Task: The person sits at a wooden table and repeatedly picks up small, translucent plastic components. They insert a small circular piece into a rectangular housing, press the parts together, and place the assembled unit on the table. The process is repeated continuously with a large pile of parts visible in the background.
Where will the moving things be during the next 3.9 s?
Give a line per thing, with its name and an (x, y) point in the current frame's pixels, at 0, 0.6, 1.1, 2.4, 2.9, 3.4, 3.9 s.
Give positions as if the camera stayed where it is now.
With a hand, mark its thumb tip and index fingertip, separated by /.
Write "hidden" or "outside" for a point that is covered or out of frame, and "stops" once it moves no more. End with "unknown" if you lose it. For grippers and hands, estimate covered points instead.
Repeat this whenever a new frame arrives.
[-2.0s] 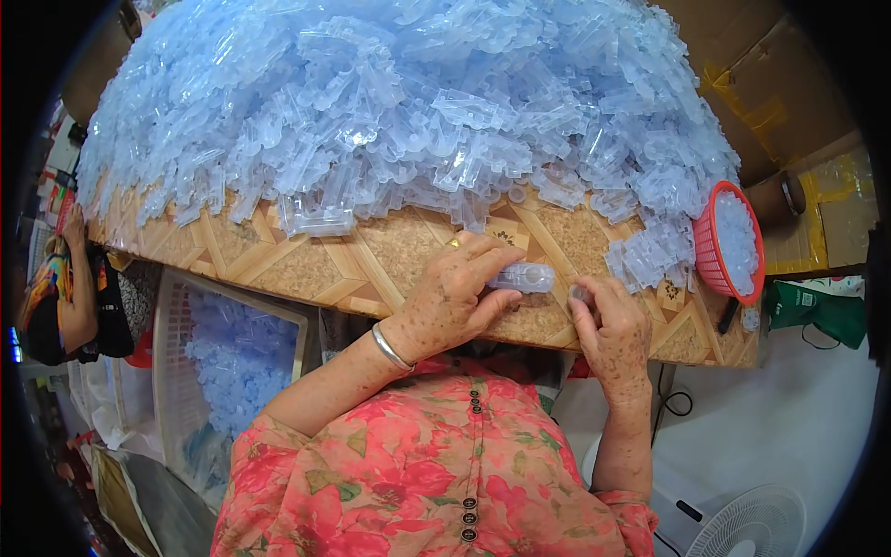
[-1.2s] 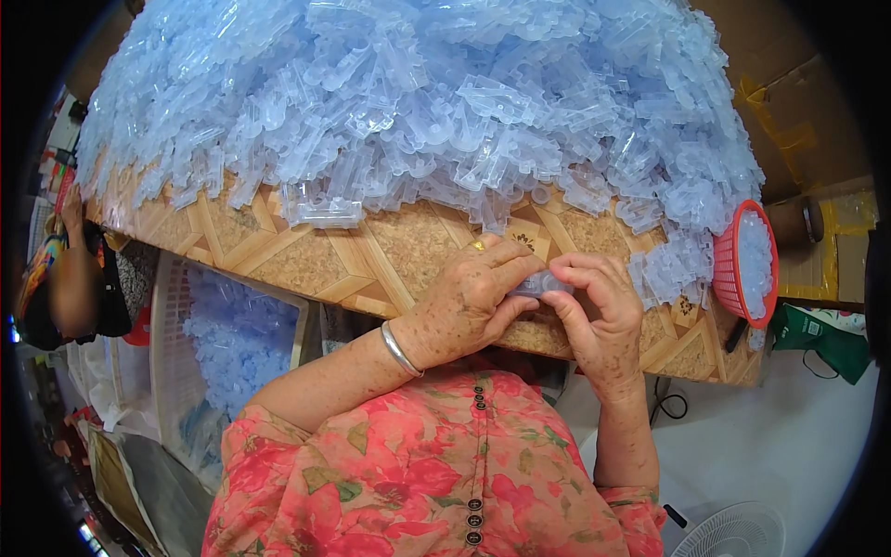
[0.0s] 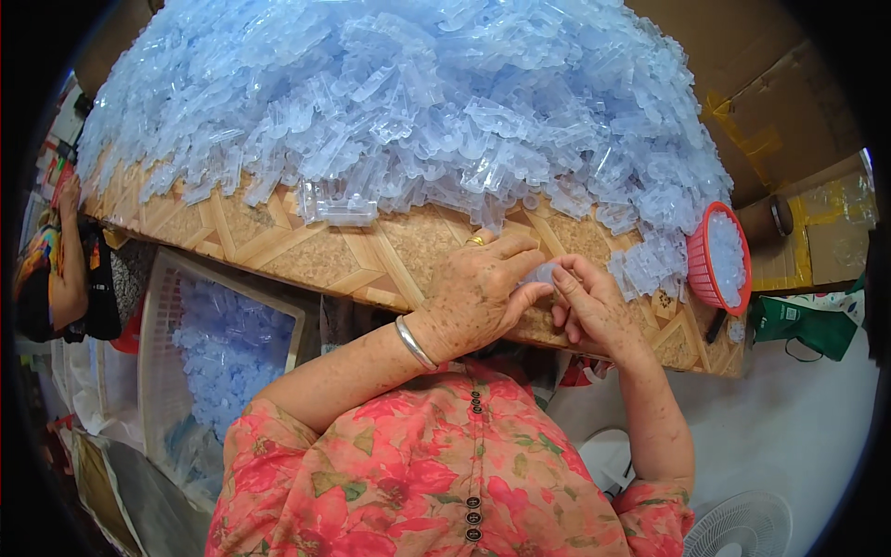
translucent plastic housing: (540, 276) (529, 285) (528, 288) (537, 278) (292, 330) hidden hidden
translucent housing base half: hidden hidden hidden hidden hidden (568, 207) (559, 263)
left hand: (542, 292)/(538, 258) (540, 281)/(549, 255) (536, 281)/(544, 238) (541, 273)/(549, 263) (299, 328)/(293, 310) (367, 358)/(377, 309) (552, 303)/(556, 238)
right hand: (556, 268)/(547, 274) (546, 272)/(535, 285) (539, 271)/(533, 283) (544, 255)/(538, 270) (570, 248)/(566, 237) (573, 226)/(581, 217) (547, 289)/(552, 280)

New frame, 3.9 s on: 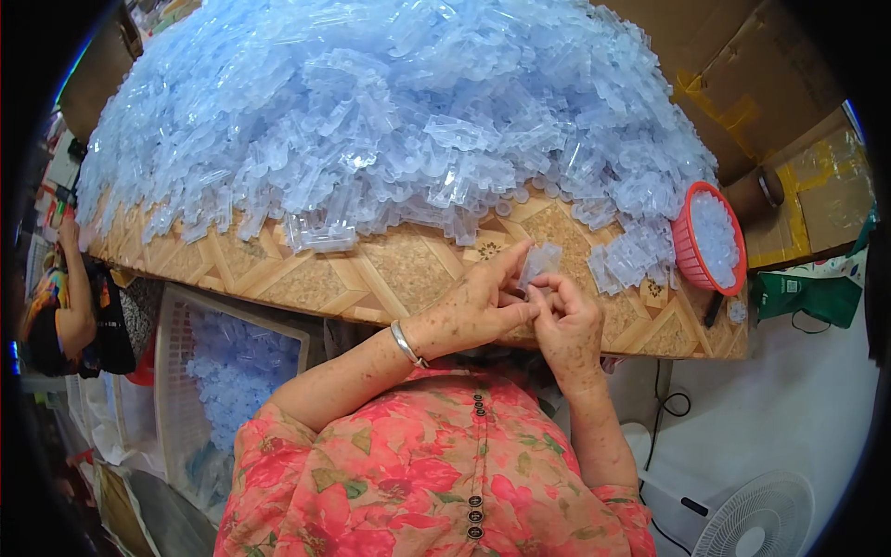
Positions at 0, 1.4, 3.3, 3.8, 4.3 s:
translucent housing base half: (539, 265) (512, 270) (508, 283) (499, 274) (497, 274)
translucent housing cover half: hidden hidden hidden (622, 274) (593, 271)
left hand: (534, 305)/(533, 241) (496, 297)/(500, 238) (489, 301)/(496, 257) (489, 292)/(492, 254) (481, 284)/(479, 267)
right hand: (529, 291)/(534, 282) (541, 266)/(550, 256) (587, 286)/(592, 261) (617, 287)/(633, 272) (598, 285)/(600, 272)

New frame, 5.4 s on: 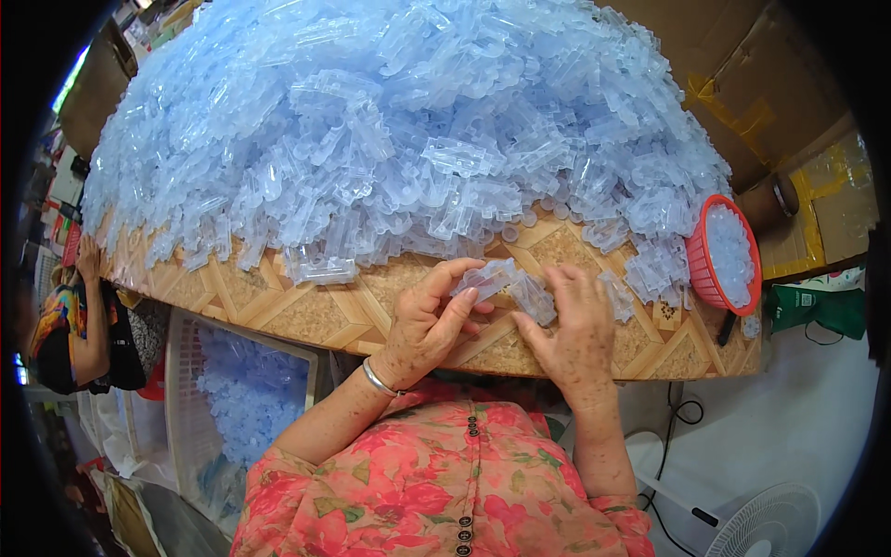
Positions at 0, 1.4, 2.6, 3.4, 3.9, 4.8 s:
translucent housing base half: (484, 280) (528, 310) (526, 321) (547, 330) (547, 327) (524, 314)
translucent housing cover half: (532, 297) (535, 307) (530, 321) (550, 329) (550, 325) (527, 312)
left hand: (472, 291)/(479, 261) (500, 314)/(519, 280) (507, 335)/(525, 284) (521, 355)/(545, 293) (521, 355)/(541, 291) (509, 327)/(518, 295)
right hand: (552, 317)/(549, 269) (504, 336)/(551, 267) (501, 350)/(548, 278) (506, 357)/(569, 287) (504, 358)/(570, 288) (523, 329)/(534, 297)

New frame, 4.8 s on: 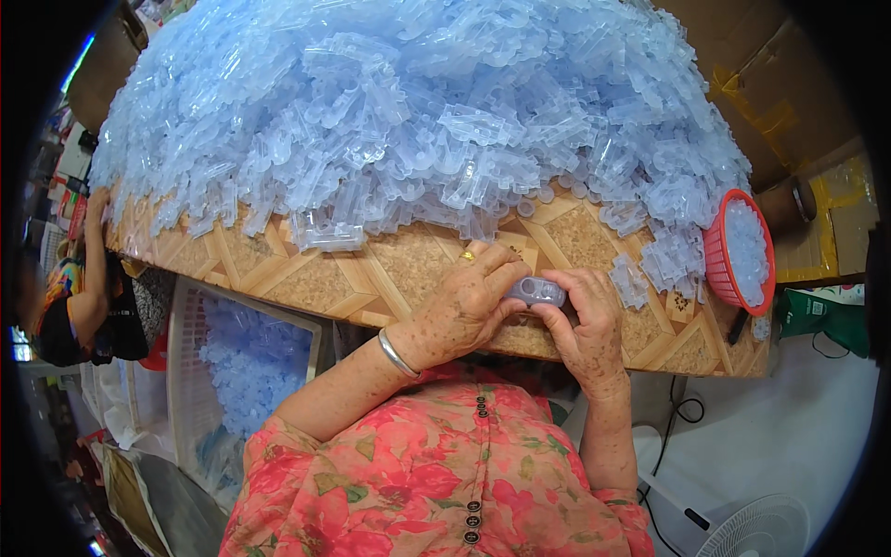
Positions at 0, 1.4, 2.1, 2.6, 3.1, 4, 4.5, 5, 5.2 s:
translucent housing base half: hidden hidden hidden hidden hidden hidden (545, 224) (529, 303) (538, 295)
left hand: (519, 304)/(531, 271) (520, 305)/(529, 268) (520, 304)/(517, 259) (539, 286)/(550, 276) (533, 296)/(548, 280) (198, 357)/(180, 331) (440, 314)/(452, 257) (499, 330)/(523, 272) (494, 324)/(523, 264)
right hand: (533, 308)/(547, 274) (541, 298)/(549, 274) (545, 286)/(563, 256) (537, 281)/(540, 279) (533, 283)/(537, 277) (539, 235)/(551, 206) (577, 233)/(566, 214) (524, 327)/(553, 279) (537, 317)/(554, 264)

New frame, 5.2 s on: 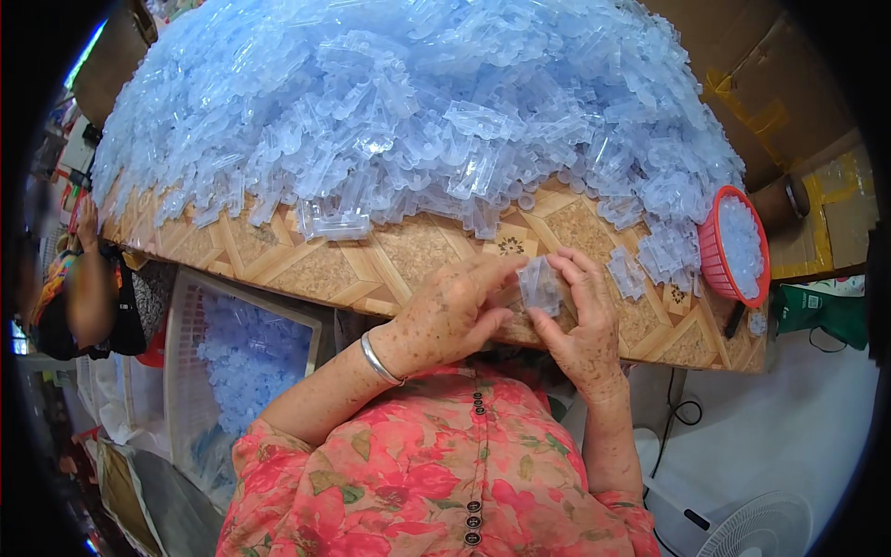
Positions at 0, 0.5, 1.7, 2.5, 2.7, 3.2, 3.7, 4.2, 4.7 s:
translucent housing base half: (539, 285) (539, 288) (527, 275) (520, 271) (522, 267) (526, 271) (525, 272) (532, 283) (532, 284)
translucent rectangular housing half: (625, 273) (628, 273) (586, 290) (555, 273) (560, 265) (594, 273) (608, 277) (606, 261) (607, 253)
left hand: (496, 314)/(525, 254) (520, 310)/(537, 252) (515, 299)/(522, 247) (517, 298)/(516, 248) (517, 293)/(512, 243) (517, 297)/(517, 246) (517, 299)/(517, 246) stops
right hand: (538, 308)/(554, 255) (631, 297)/(648, 269) (584, 317)/(605, 258) (531, 309)/(570, 248) (548, 293)/(568, 245) (635, 268)/(592, 267) (643, 276)/(611, 261) (613, 285)/(618, 261) (606, 264)/(614, 241)

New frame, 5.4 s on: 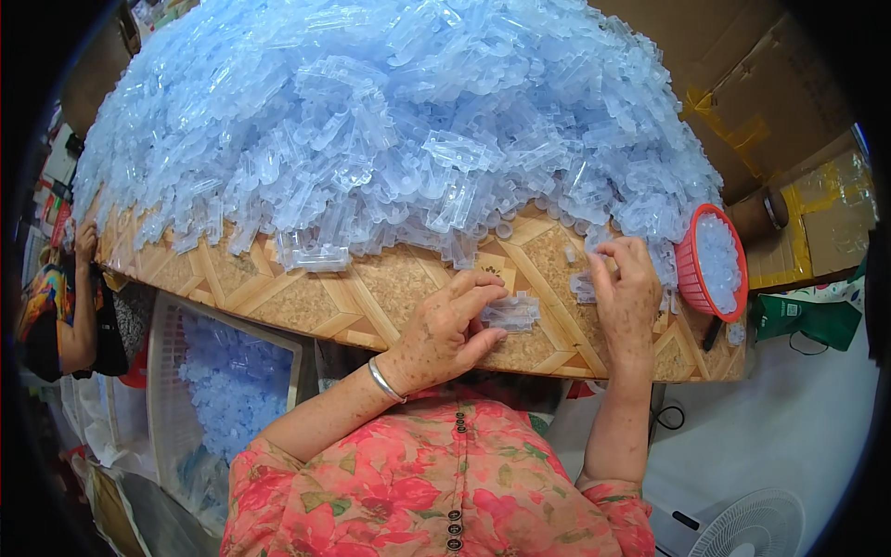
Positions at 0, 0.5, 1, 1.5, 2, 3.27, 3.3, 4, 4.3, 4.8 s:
translucent housing base half: (510, 312) (510, 311) (510, 310) (512, 309) (506, 311) (518, 313) (516, 313) (514, 314) (510, 308) (536, 336)
translucent housing cover half: (600, 244) (585, 292) (570, 298) (550, 313) (532, 306) (546, 316) (544, 316) (529, 312) (517, 307) (544, 338)
left hand: (495, 332)/(503, 295) (495, 333)/(505, 294) (495, 330)/(505, 291) (497, 330)/(504, 289) (496, 330)/(505, 290) (499, 330)/(505, 290) (499, 330)/(506, 290) (498, 329)/(509, 287) (509, 322)/(506, 284) (531, 331)/(553, 300)
right hand: (591, 259)/(600, 252) (586, 324)/(590, 312) (583, 329)/(582, 318) (557, 353)/(553, 339) (532, 341)/(547, 316) (541, 340)/(552, 296) (544, 338)/(551, 295) (531, 334)/(522, 282) (500, 332)/(520, 267) (529, 355)/(534, 287)

